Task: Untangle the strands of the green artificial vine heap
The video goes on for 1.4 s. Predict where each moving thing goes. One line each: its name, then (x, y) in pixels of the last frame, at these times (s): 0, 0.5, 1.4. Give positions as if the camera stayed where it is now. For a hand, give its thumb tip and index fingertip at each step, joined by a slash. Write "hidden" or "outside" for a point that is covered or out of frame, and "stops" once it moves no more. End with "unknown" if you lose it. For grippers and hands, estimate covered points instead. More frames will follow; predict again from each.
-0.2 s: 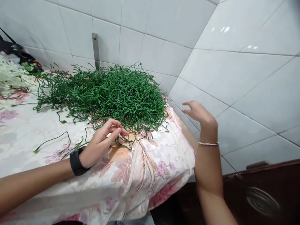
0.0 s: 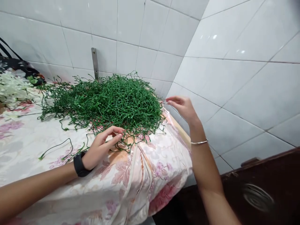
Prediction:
short green vine strand: (77, 152) (72, 157) (63, 165)
left hand: (122, 134)/(124, 134) (112, 130)/(109, 114) (54, 85)/(49, 75)
right hand: (170, 102)/(166, 101) (124, 101)/(121, 105) (69, 154)/(59, 153)

